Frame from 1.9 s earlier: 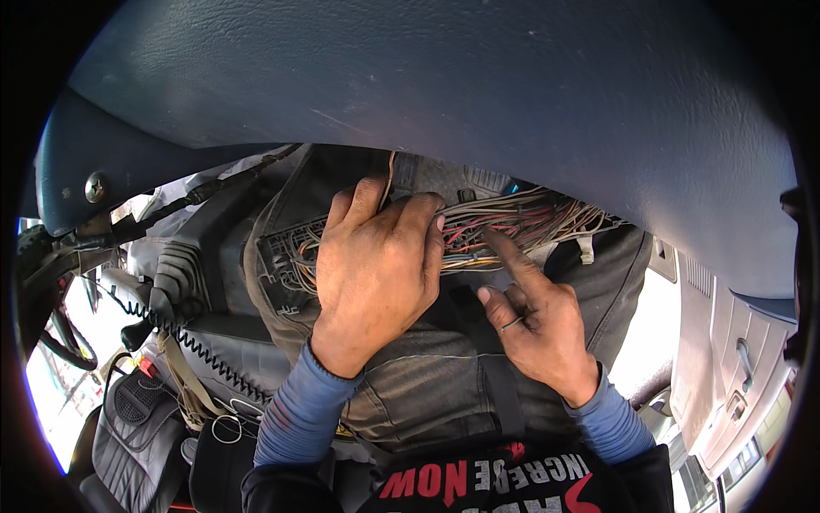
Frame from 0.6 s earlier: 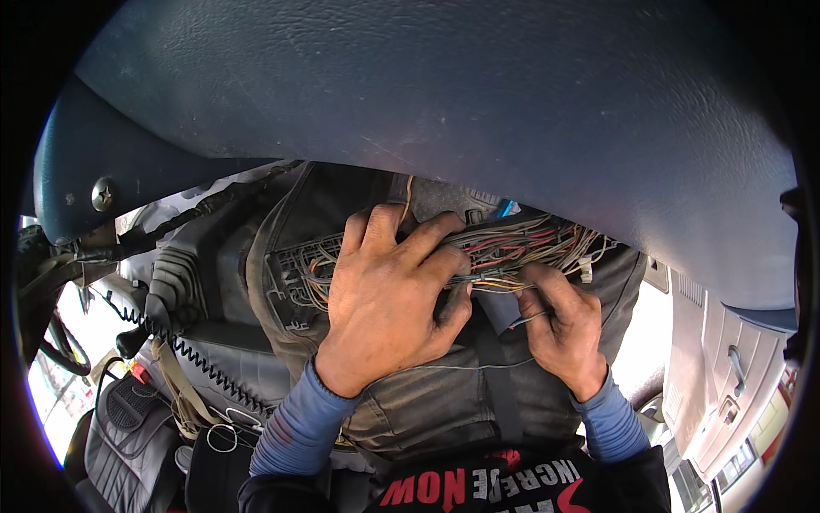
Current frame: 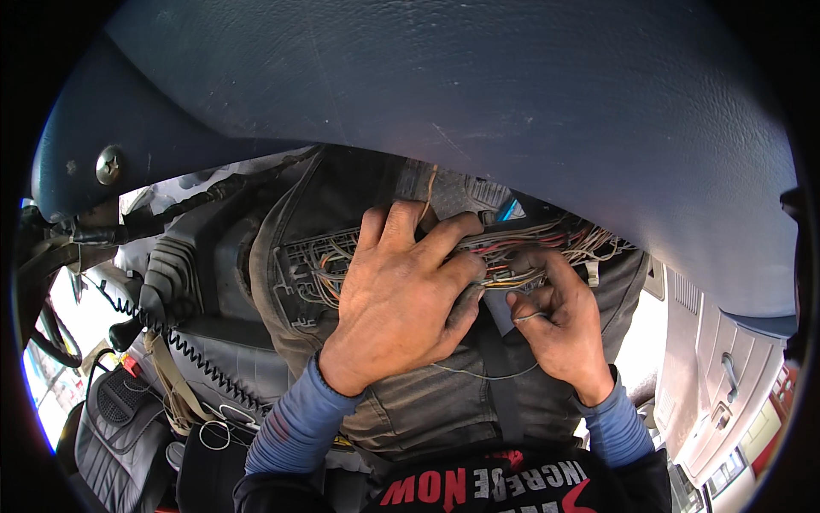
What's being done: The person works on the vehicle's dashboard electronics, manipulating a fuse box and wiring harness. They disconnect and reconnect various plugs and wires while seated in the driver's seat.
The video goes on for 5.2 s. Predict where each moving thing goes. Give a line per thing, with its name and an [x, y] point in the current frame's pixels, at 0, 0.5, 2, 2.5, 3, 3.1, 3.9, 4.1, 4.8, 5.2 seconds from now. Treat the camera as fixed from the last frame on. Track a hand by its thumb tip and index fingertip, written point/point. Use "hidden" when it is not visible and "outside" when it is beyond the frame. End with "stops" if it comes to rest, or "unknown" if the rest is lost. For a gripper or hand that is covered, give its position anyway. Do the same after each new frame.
long grey fuse box: [455, 267] [464, 261] [474, 255] [476, 252] [478, 254] [481, 256] [478, 255] [477, 255] [483, 254] [471, 260]
multicolored wiring harness: [532, 246] [531, 245] [517, 243] [519, 239] [530, 222] [539, 225] [534, 231] [533, 228] [535, 227] [531, 238]
thin grey test wire with small bulb: [448, 369] [453, 361] [438, 357] [435, 343] [431, 343] [439, 346] [440, 346] [436, 340] [444, 346] [434, 337]
left hand: [467, 297]/[467, 273] [479, 292]/[467, 263] [485, 279]/[458, 242] [474, 280]/[462, 244] [484, 257]/[467, 232] [484, 263]/[471, 237] [476, 273]/[473, 242] [476, 273]/[473, 241] [472, 272]/[474, 246] [470, 275]/[475, 249]
right hand: [512, 298]/[516, 260] [507, 291]/[520, 263] [538, 264]/[523, 234] [524, 260]/[523, 242] [556, 268]/[555, 231] [543, 279]/[539, 245] [536, 274]/[539, 254] [531, 266]/[537, 251] [530, 271]/[530, 244] [526, 277]/[526, 258]

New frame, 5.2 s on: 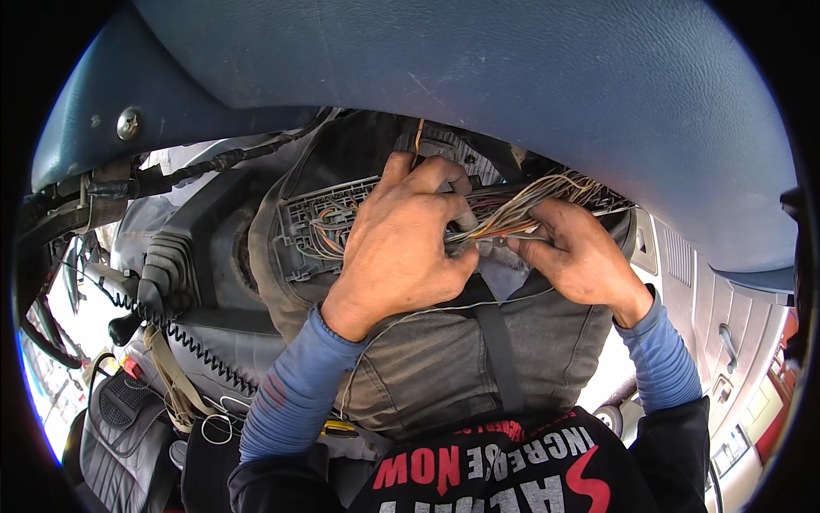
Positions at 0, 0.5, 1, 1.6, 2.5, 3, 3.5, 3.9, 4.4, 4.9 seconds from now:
multicolored wiring harness: [519, 206] [525, 201] [525, 200] [522, 202] [525, 202] [513, 178] [516, 192] [505, 200] [500, 210] [505, 202]
thin grey test wire with small bulb: [429, 309] [432, 305] [438, 303] [424, 307] [424, 308] [421, 300] [425, 314] [415, 311] [399, 308] [398, 310]
left hand: [461, 245]/[464, 219] [460, 243]/[462, 215] [464, 247]/[456, 217] [461, 251]/[465, 222] [467, 252]/[462, 219] [476, 215]/[461, 188] [467, 200]/[446, 177] [462, 205]/[445, 173] [455, 208]/[450, 156] [450, 193]/[443, 157]
right hand: [516, 245]/[515, 228] [508, 238]/[509, 228] [507, 225]/[513, 237] [512, 249]/[513, 231] [521, 251]/[508, 230] [517, 200]/[516, 176] [537, 245]/[524, 202] [512, 264]/[509, 219] [502, 273]/[508, 233] [499, 272]/[504, 233]

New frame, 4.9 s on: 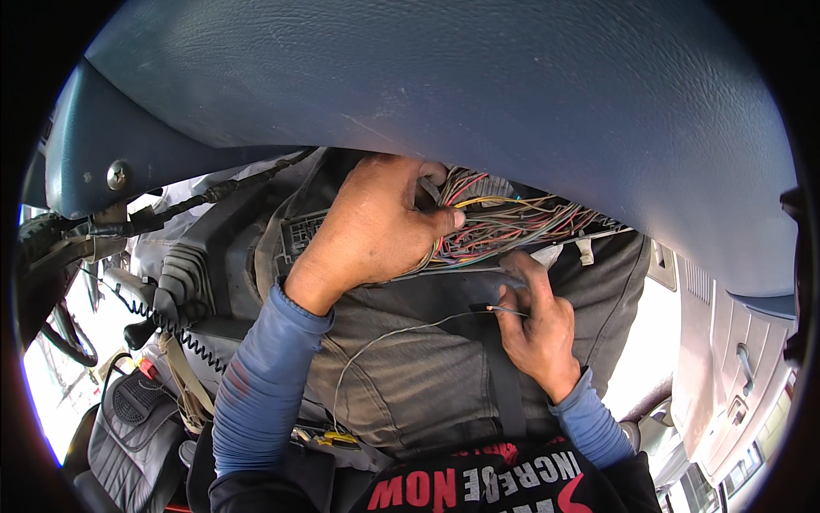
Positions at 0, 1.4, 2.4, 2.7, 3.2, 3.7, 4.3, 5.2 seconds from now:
long grey fuse box: [455, 256] [434, 276] [447, 263] [457, 263] [481, 218] [469, 237] [461, 252] [463, 250]
multicolored wiring harness: [512, 221] [508, 237] [506, 232] [520, 221] [540, 157] [539, 195] [525, 208] [520, 224]
thin grey test wire with small bulb: [400, 331] [389, 347] [397, 339] [400, 336] [403, 312] [400, 329] [405, 334] [406, 337]
left hand: [450, 214]/[443, 177] [477, 219]/[483, 184] [410, 239]/[422, 233] [420, 283]/[429, 223] [401, 242]/[419, 168] [476, 246]/[458, 187] [461, 214]/[466, 161] [453, 252]/[458, 221]
right hand: [504, 294]/[508, 254] [514, 294]/[523, 255] [513, 296]/[521, 255] [513, 286]/[524, 241] [509, 249]/[508, 192] [500, 292]/[510, 236] [507, 302]/[515, 247] [500, 305]/[506, 252]

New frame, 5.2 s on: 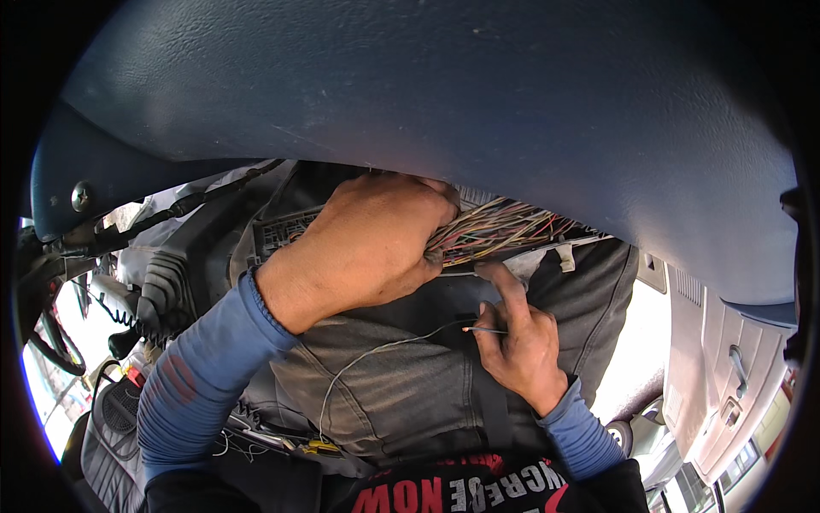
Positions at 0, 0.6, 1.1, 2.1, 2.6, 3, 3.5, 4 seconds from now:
left hand: [431, 258]/[436, 227] [434, 254]/[448, 227] [431, 256]/[436, 230] [440, 245]/[444, 208] [431, 238]/[425, 234] [433, 254]/[436, 231] [440, 245]/[432, 235] [436, 261]/[433, 221]

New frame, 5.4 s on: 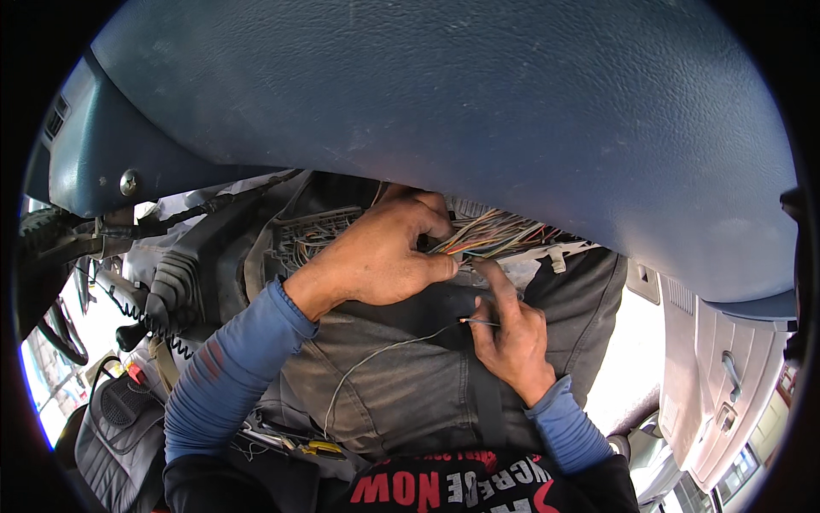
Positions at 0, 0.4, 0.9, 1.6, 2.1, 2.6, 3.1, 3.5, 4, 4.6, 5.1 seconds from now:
long grey fuse box: [442, 256] [441, 253] [444, 258] [443, 261] [439, 263] [432, 243] [436, 189] [444, 175] [454, 174] [470, 171] [474, 177]
multicolored wiring harness: [497, 233] [495, 232] [500, 241] [501, 231] [497, 236] [496, 217] [517, 145] [517, 136] [532, 147] [540, 138] [522, 145]
thin grey test wire with small bulb: [387, 348] [401, 344] [403, 351] [399, 355] [386, 362] [394, 354] [389, 339] [374, 298] [365, 292] [345, 347] [332, 347]
left hand: [457, 270]/[446, 246] [467, 263]/[456, 234] [460, 264]/[452, 238] [461, 239]/[451, 208] [428, 245]/[429, 188] [341, 282]/[304, 198] [316, 158]/[303, 151] [314, 147]/[304, 148] [290, 138]/[292, 134] [279, 151]/[312, 175] [285, 163]/[316, 207]
right hand: [479, 304]/[484, 255] [512, 295]/[527, 239] [505, 312]/[519, 258] [508, 309]/[522, 254] [516, 306]/[527, 254] [521, 260]/[531, 226] [503, 254]/[506, 224] [489, 224]/[492, 207] [514, 221]/[515, 207] [437, 334]/[436, 284] [414, 334]/[413, 280]

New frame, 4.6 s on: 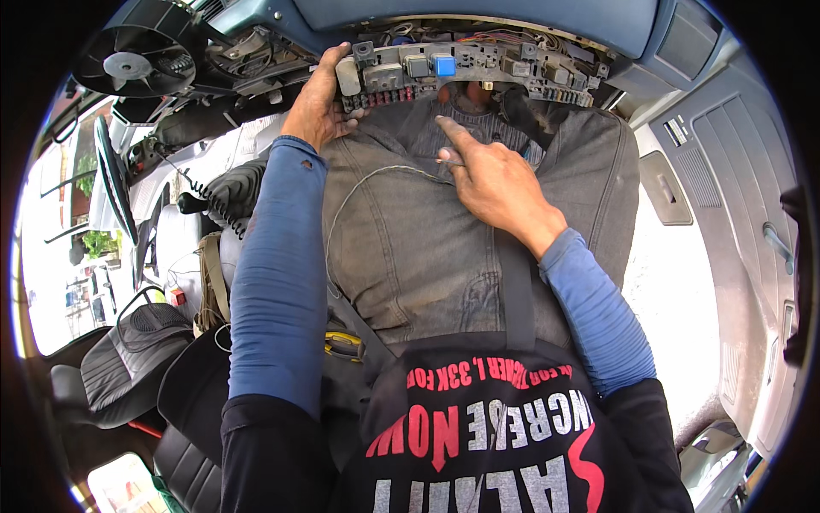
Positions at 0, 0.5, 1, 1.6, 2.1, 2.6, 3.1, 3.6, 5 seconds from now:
long grey fuse box: [468, 64] [471, 66] [474, 66] [475, 74] [461, 76] [463, 73] [464, 72] [475, 72] [436, 89]
multicolored wiring harness: [506, 35] [496, 41] [488, 40] hidden hidden hidden hidden hidden [482, 46]
thin grey test wire with small bulb: [374, 172] [364, 176] [360, 181] [386, 168] [405, 168] [408, 169] [406, 171] [411, 170] [483, 167]
left hand: [346, 43]/[365, 77] [349, 52]/[366, 91] [353, 57]/[368, 94] [346, 64]/[369, 100] [328, 68]/[357, 101] [330, 68]/[357, 101] [336, 68]/[362, 99] [347, 65]/[372, 96] [397, 95]/[369, 80]
right hand: [450, 158]/[448, 123] [433, 166]/[432, 125] [426, 157]/[422, 113] [464, 135]/[474, 98] [508, 122]/[525, 104] [524, 124]/[540, 112] [524, 126]/[538, 114] [546, 111]/[545, 107] [616, 85]/[617, 88]

